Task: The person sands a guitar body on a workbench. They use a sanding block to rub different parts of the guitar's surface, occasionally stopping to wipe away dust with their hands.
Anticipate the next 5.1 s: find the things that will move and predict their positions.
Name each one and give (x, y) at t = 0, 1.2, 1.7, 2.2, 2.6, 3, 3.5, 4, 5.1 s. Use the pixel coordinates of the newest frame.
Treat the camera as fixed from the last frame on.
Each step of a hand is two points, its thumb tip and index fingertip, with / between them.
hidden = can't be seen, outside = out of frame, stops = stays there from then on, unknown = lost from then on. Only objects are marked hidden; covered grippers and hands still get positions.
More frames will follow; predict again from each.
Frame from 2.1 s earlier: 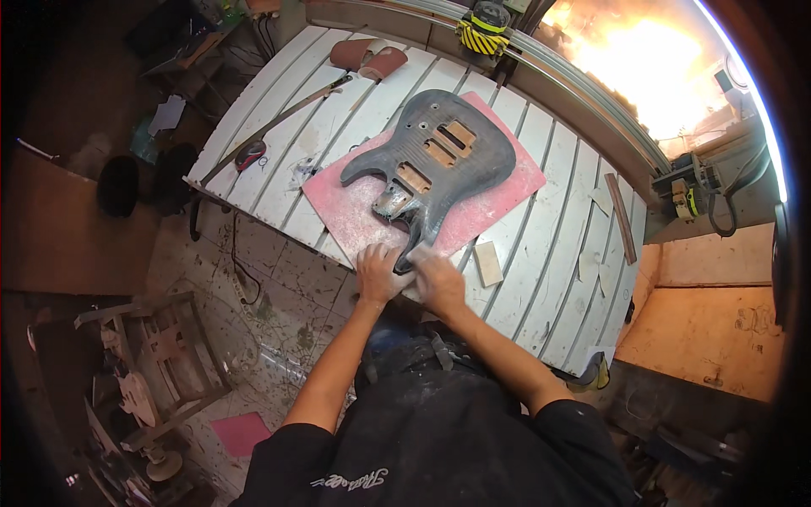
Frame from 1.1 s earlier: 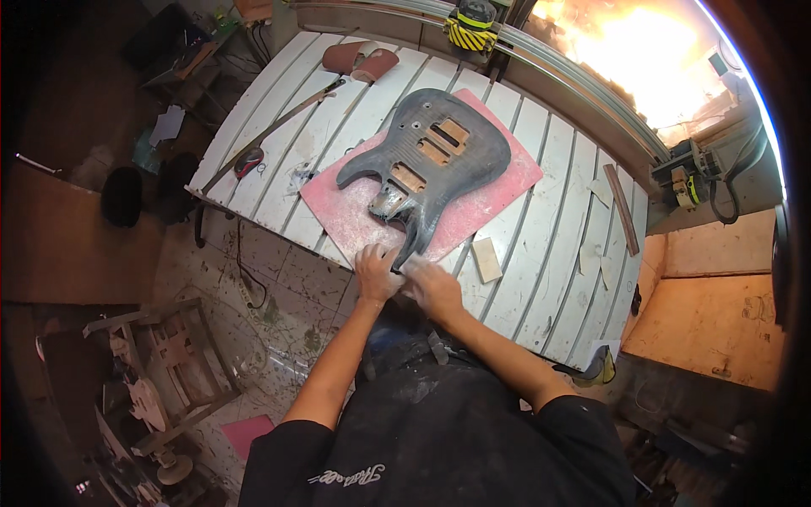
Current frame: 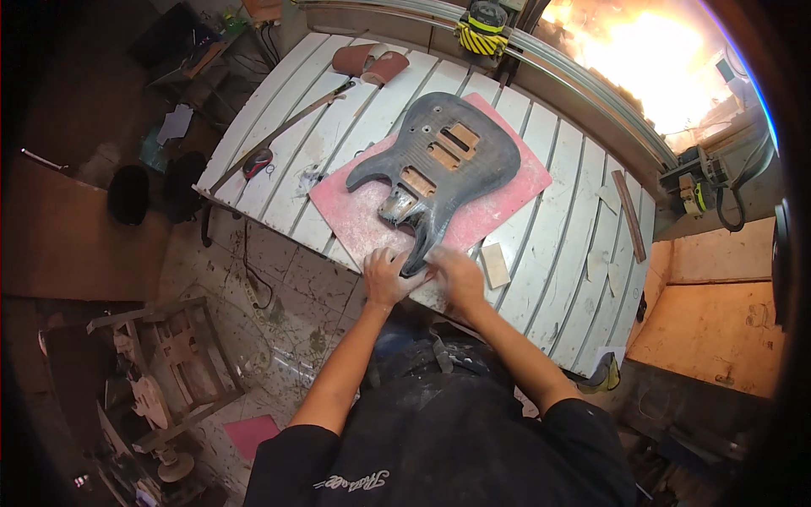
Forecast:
gray sandpaper piece: (432, 257) (417, 272) (443, 231) (445, 225) (416, 264) (410, 272) (426, 254) (408, 272) (424, 252)
right hand: (437, 269)/(430, 255) (423, 286)/(417, 273) (444, 249)/(437, 235) (449, 239)/(442, 223) (423, 277)/(417, 263) (416, 289)/(409, 276) (430, 269)/(425, 254) (416, 291)/(406, 275) (428, 272)/(423, 254)

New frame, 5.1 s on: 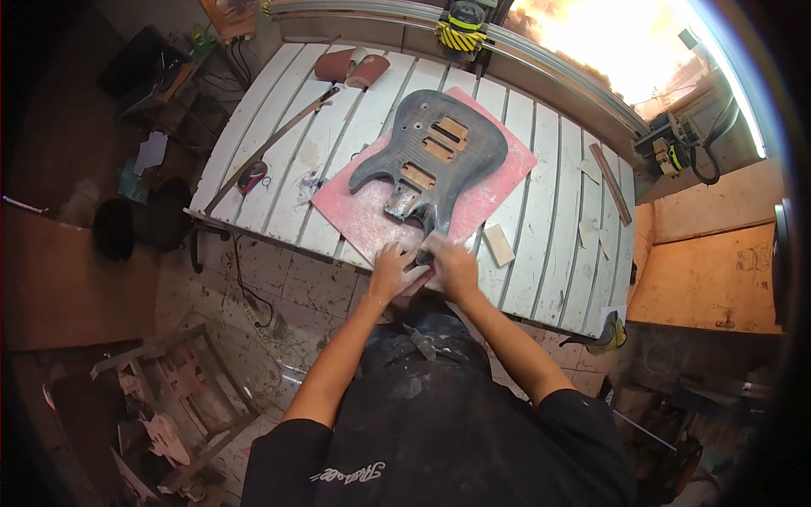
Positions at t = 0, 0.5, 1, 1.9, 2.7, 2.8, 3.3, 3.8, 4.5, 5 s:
gray sandpaper piece: (430, 243) (418, 256) (436, 229) (421, 256) (467, 267) (469, 270) (437, 257) (428, 264) (432, 250) (428, 262)
left hand: (417, 269)/(418, 248) (420, 272)/(417, 253) (427, 270)/(419, 251) (428, 272)/(417, 247) (427, 230)/(412, 233) (426, 239)/(413, 234) (419, 269)/(413, 245) (419, 272)/(413, 246) stops
right hand: (436, 262)/(429, 245) (430, 273)/(418, 256) (444, 250)/(437, 228) (435, 269)/(421, 256) (478, 255)/(465, 255) (472, 260)/(462, 258) (435, 256)/(440, 256) (426, 259)/(437, 262) (429, 249)/(443, 253) (425, 257)/(440, 260)

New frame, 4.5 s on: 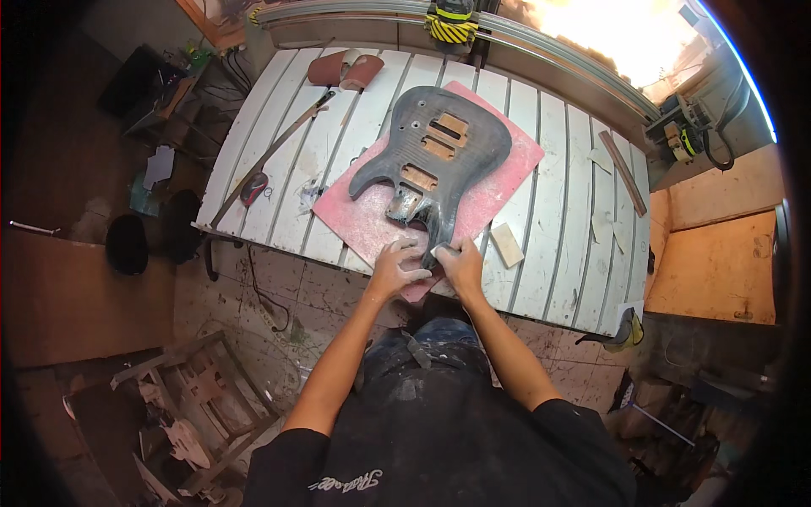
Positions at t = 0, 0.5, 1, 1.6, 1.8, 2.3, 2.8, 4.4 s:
gray sandpaper piece: (440, 252) (435, 266) (446, 240) (447, 241) (443, 256) (439, 257) (471, 279) (448, 297)
left hand: (427, 277)/(419, 252) (428, 281)/(419, 254) (428, 277)/(418, 253) (426, 277)/(417, 254) (427, 277)/(418, 256) (416, 279)/(417, 253) (434, 257)/(416, 250) (440, 293)/(444, 297)
right hand: (435, 252)/(451, 255) (432, 260)/(449, 263) (442, 241)/(456, 246) (443, 239)/(459, 245) (438, 251)/(454, 255) (429, 256)/(446, 258) (459, 277)/(469, 284) (455, 278)/(454, 278)

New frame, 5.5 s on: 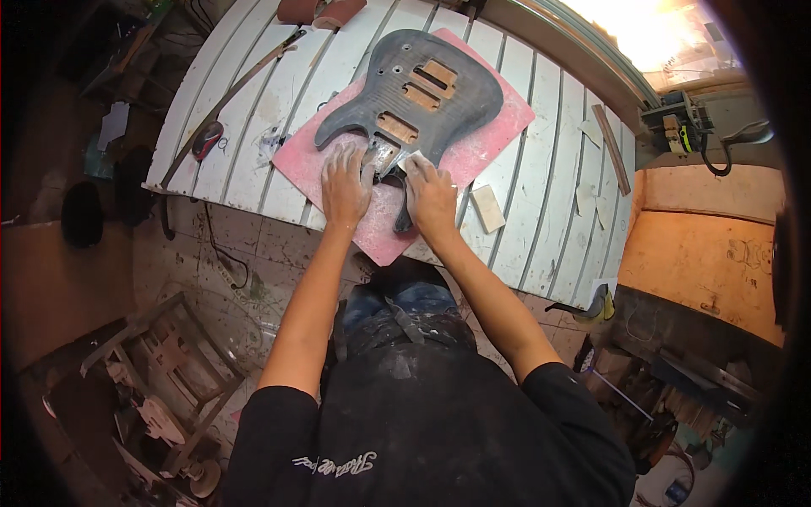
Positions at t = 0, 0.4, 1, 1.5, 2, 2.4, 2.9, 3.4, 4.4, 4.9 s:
gray sandpaper piece: (411, 162) (398, 178) (401, 167) (407, 170) (388, 181) (387, 177) (388, 174) (393, 165) (461, 218) (446, 220)
left hand: (369, 167)/(359, 146) (369, 166)/(361, 147) (367, 166)/(360, 148) (368, 166)/(361, 148) (368, 166)/(360, 149) (368, 166)/(360, 149) (368, 166)/(360, 148) (368, 165)/(360, 147) (418, 183)/(361, 145) (417, 238)/(393, 203)
right hand: (407, 187)/(404, 169) (402, 192)/(398, 172) (401, 189)/(397, 169) (400, 188)/(400, 170) (392, 200)/(387, 180) (395, 195)/(391, 176) (393, 195)/(386, 175) (396, 192)/(389, 171) (465, 226)/(460, 214) (450, 225)/(444, 210)

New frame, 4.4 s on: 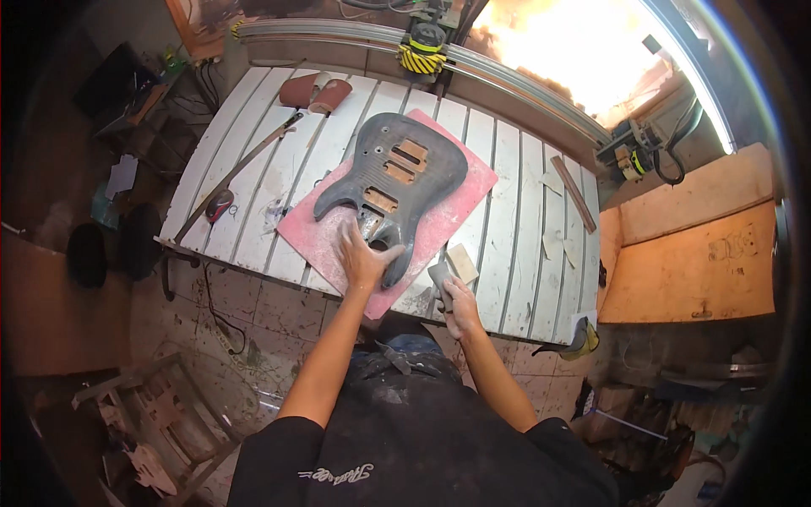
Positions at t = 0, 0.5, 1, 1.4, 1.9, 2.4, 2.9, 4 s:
gray sandpaper piece: (440, 275) (426, 277) (409, 272) (387, 239) (375, 277) (386, 252) (376, 275) (436, 257)
left hand: (400, 247)/(350, 217) (402, 296)/(380, 267) (398, 282)/(380, 256) (385, 286)/(369, 263) (382, 287)/(368, 266) (381, 287)/(367, 267) (379, 288)/(365, 268) (387, 297)/(364, 264)
right hand: (443, 281)/(439, 272) (430, 281)/(424, 269) (416, 283)/(407, 261) (398, 263)/(381, 243) (394, 281)/(376, 266) (396, 276)/(379, 259) (393, 287)/(374, 270) (433, 269)/(433, 249)

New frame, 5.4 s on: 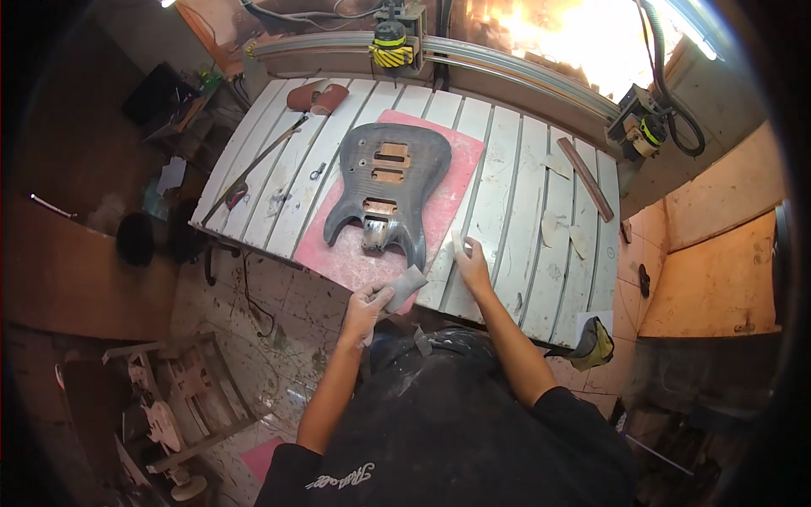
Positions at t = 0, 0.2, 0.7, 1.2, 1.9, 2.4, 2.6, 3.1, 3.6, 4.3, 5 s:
dark guitar body: (389, 185) (389, 185) (389, 185) (389, 185) (389, 185) (389, 185) (399, 191) stops
gray sandpaper piece: (405, 288) (418, 292) (425, 296) (420, 295) (431, 290) (426, 259) (415, 244) (417, 246) (416, 247) (423, 247) (423, 249)
pale sanding block: (457, 245) (420, 293) (424, 297) (422, 299) (430, 292) (419, 253) (408, 239) (408, 239) (406, 242) (413, 242) (414, 245)
left hand: (391, 290)/(392, 286) (404, 294)/(404, 288) (412, 295)/(406, 288) (403, 292)/(398, 292) (417, 287)/(410, 280) (392, 245)/(380, 230) (370, 188)/(349, 178) (371, 177)/(345, 170) stops
right hand: (451, 255)/(460, 239) (437, 293)/(419, 269) (437, 278)/(421, 285) (420, 284)/(411, 284) (436, 270)/(420, 281) (421, 264)/(423, 255) (413, 260)/(412, 244) (414, 259)/(405, 247) (415, 260)/(406, 249) (418, 260)/(409, 247) (424, 262)/(411, 250)

